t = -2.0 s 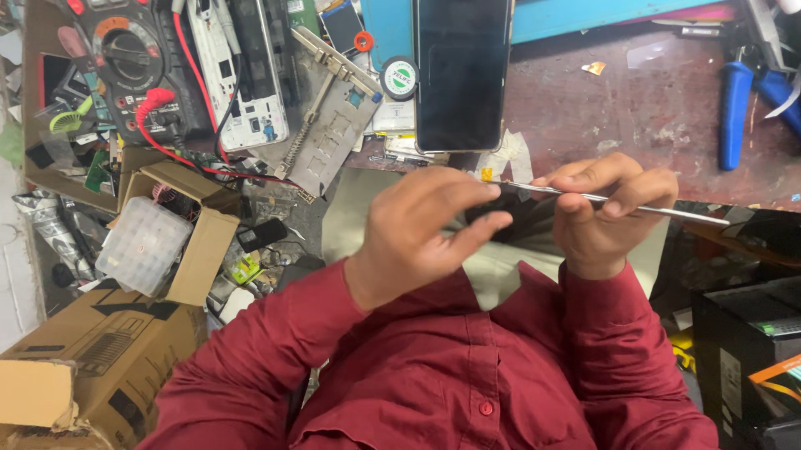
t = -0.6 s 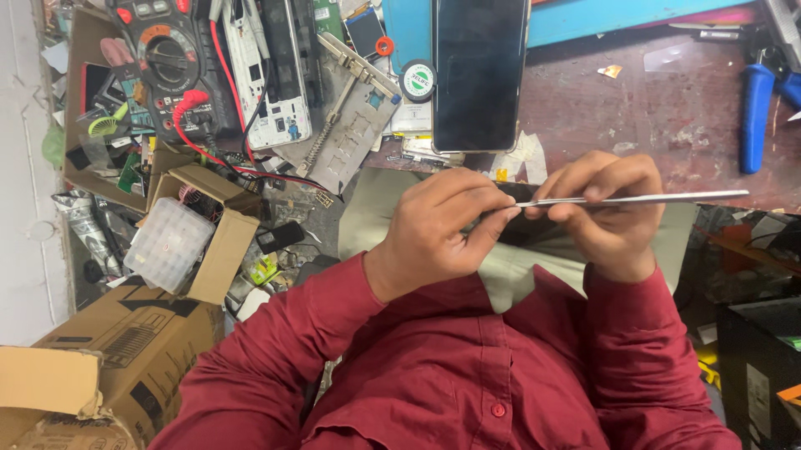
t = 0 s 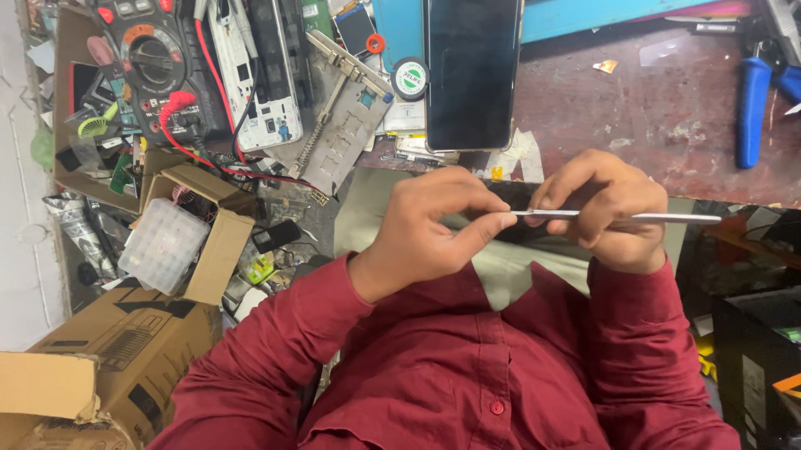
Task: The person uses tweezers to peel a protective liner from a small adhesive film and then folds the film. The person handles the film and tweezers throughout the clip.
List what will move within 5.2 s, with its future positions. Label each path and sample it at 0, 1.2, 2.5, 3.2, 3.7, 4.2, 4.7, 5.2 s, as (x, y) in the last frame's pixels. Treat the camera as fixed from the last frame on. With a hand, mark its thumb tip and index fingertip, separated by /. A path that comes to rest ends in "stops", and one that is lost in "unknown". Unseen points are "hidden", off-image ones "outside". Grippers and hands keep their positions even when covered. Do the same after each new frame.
metal tweezers: (613, 216) (586, 212) (564, 193) (587, 220) (596, 263) outside (676, 162) (685, 173)
left hand: (505, 218)/(497, 208) (472, 177)/(485, 168) (493, 227)/(491, 235) (503, 230)/(502, 228) (487, 231)/(490, 243) (508, 275)/(499, 261) (466, 269)/(466, 236) (471, 267)/(467, 237)
right hand: (552, 225)/(586, 242) (562, 215)/(603, 194) (567, 200)/(600, 147) (531, 234)/(543, 210) (542, 264)/(558, 261) (777, 175)/outside (639, 107)/(656, 116) (651, 108)/(668, 127)

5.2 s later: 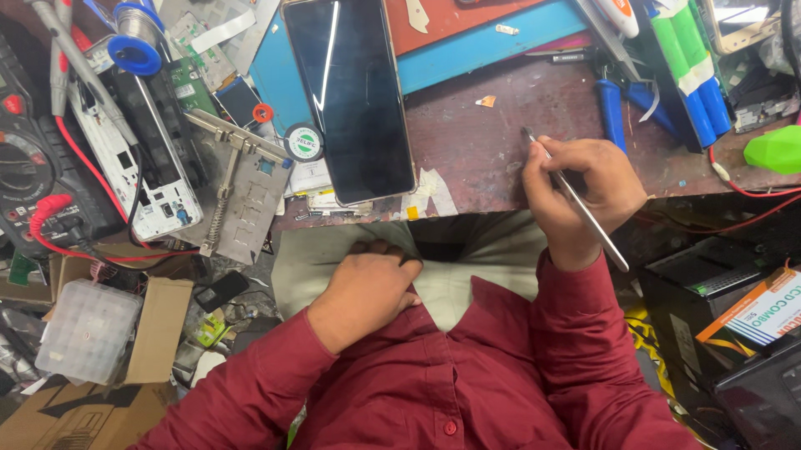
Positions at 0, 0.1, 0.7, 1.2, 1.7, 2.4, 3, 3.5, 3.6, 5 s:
metal tweezers: (573, 198) (572, 198) (563, 199) (564, 195) (572, 197) (586, 211) (592, 237) (538, 268) (537, 269) (544, 269)
right hand: (536, 143)/(551, 161) (534, 143)/(550, 161) (530, 147)/(543, 162) (530, 144)/(546, 162) (537, 148)/(552, 166) (554, 155)/(570, 171) (519, 217)/(555, 225) (485, 268)/(507, 265) stops

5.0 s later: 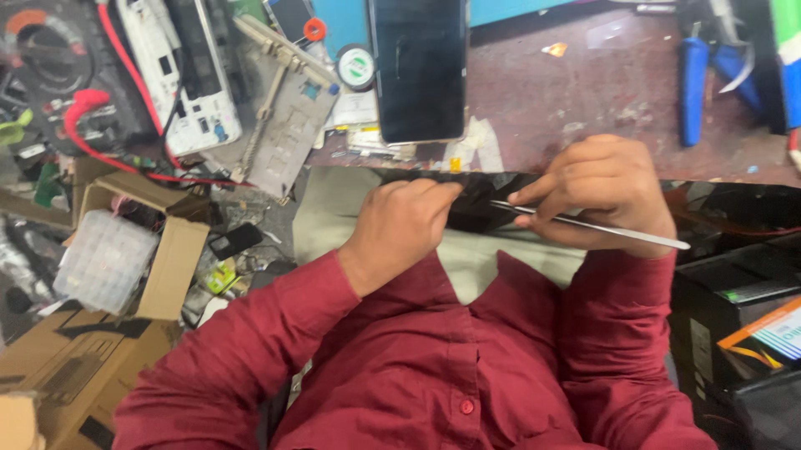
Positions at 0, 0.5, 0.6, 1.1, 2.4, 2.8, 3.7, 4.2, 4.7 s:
metal tweezers: (588, 225) (632, 202) (679, 158) (652, 136) (635, 119) (631, 99) (668, 123) (683, 111) (681, 108)
small clear plastic film: (612, 34) (612, 34) (612, 34) (612, 34) (612, 34) (611, 22) (619, 19) (624, 18) (627, 24)
left hand: (451, 201)/(457, 190) (449, 206)/(456, 196) (451, 216)/(462, 197) (436, 248)/(441, 215) stops
right hand: (521, 220)/(546, 219) (560, 184)/(589, 183) (623, 120)/(651, 117) (619, 86)/(640, 71) (617, 72)/(633, 53) (618, 60)/(642, 33) (651, 66)/(672, 51) (669, 52)/(686, 39) (661, 58)/(688, 35)

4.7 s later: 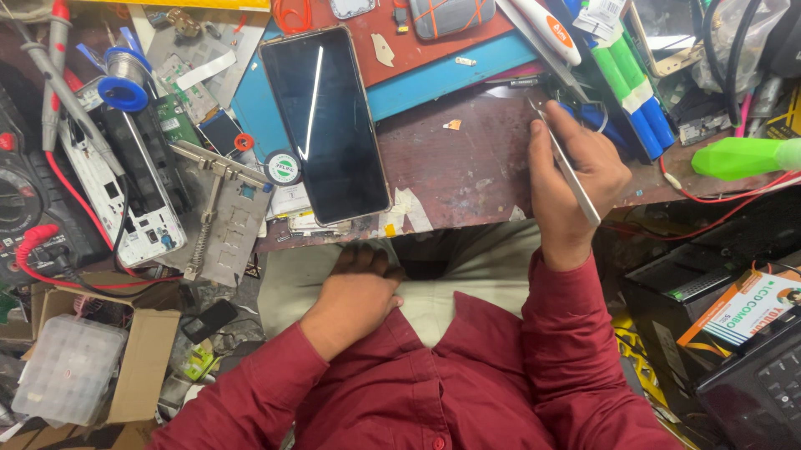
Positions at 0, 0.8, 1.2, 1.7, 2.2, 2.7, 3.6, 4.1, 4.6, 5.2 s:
metal tweezers: (564, 164) (583, 200) (556, 216) (555, 221) (556, 217) (556, 216) (544, 214) (550, 209) (560, 215) (551, 214)
small clear plastic film: (511, 101) (512, 144) (483, 171) (464, 188) (468, 186) (472, 180) stops
left hand: (399, 304)/(400, 273) (403, 308)/(404, 277) (421, 312)/(418, 292) (469, 257)/(489, 220) (468, 250)/(488, 211) stops
right hand: (539, 128)/(553, 109) (551, 164)/(603, 126) (523, 179)/(546, 142) (516, 183)/(534, 150) (513, 182)/(530, 153) (515, 180)/(532, 151) (503, 180)/(519, 151) (510, 174)/(523, 158) (519, 181)/(536, 185) (508, 181)/(523, 183)

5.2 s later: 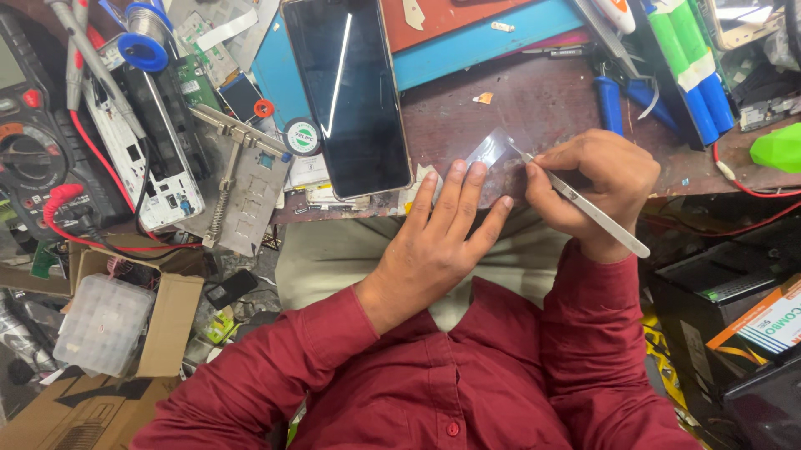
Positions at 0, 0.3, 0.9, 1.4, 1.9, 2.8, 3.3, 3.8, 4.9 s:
metal tweezers: (577, 199) (577, 182) (583, 183) (577, 186) (569, 204) (494, 240) (494, 248) (497, 252) (507, 255)
small clear plastic film: (493, 155) (490, 155) (488, 194) (478, 215) (440, 216) (428, 221) (433, 239) (434, 241) (467, 247)
left hand: (478, 232)/(502, 192) (478, 232)/(502, 194) (475, 235)/(483, 215) (472, 229)/(481, 211) (428, 233)/(439, 223) (416, 241)/(431, 229) (427, 249)/(442, 235) (429, 251)/(443, 238) (475, 270)/(470, 259)
right hand: (532, 162)/(548, 164) (538, 153)/(556, 146) (543, 155)/(550, 149) (533, 173)/(552, 162) (546, 200)/(555, 178) (480, 233)/(487, 203) (477, 236)/(518, 198) (481, 237)/(528, 207) (494, 247)/(565, 231)

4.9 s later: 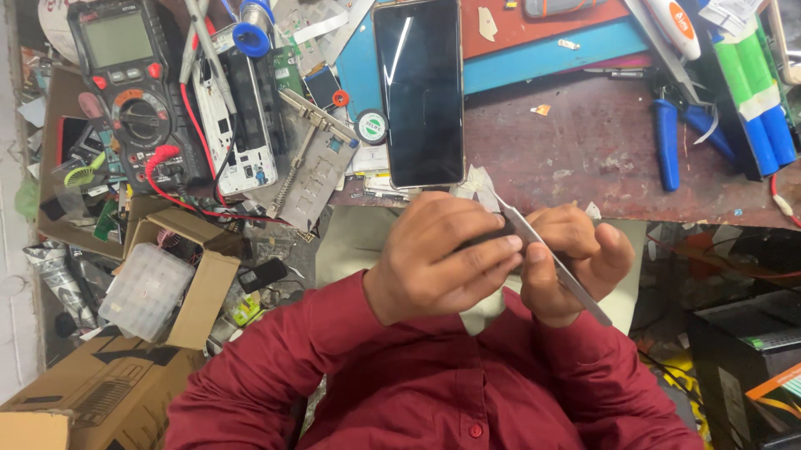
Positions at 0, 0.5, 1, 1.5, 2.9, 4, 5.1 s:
metal tweezers: (544, 250) (524, 265) (445, 206) (454, 191) (502, 200) (525, 169) (473, 199)
left hand: (514, 256)/(513, 241) (497, 259)/(489, 184) (412, 202)/(380, 146) (432, 188)/(428, 157) (462, 226)/(459, 216) (469, 232)/(463, 187) (468, 247)/(444, 177)
right hand: (531, 244)/(606, 228) (511, 262)/(596, 253) (500, 235)/(522, 211) (481, 205)/(493, 187) (528, 246)/(532, 187) (495, 245)/(497, 185) (474, 244)/(466, 219)

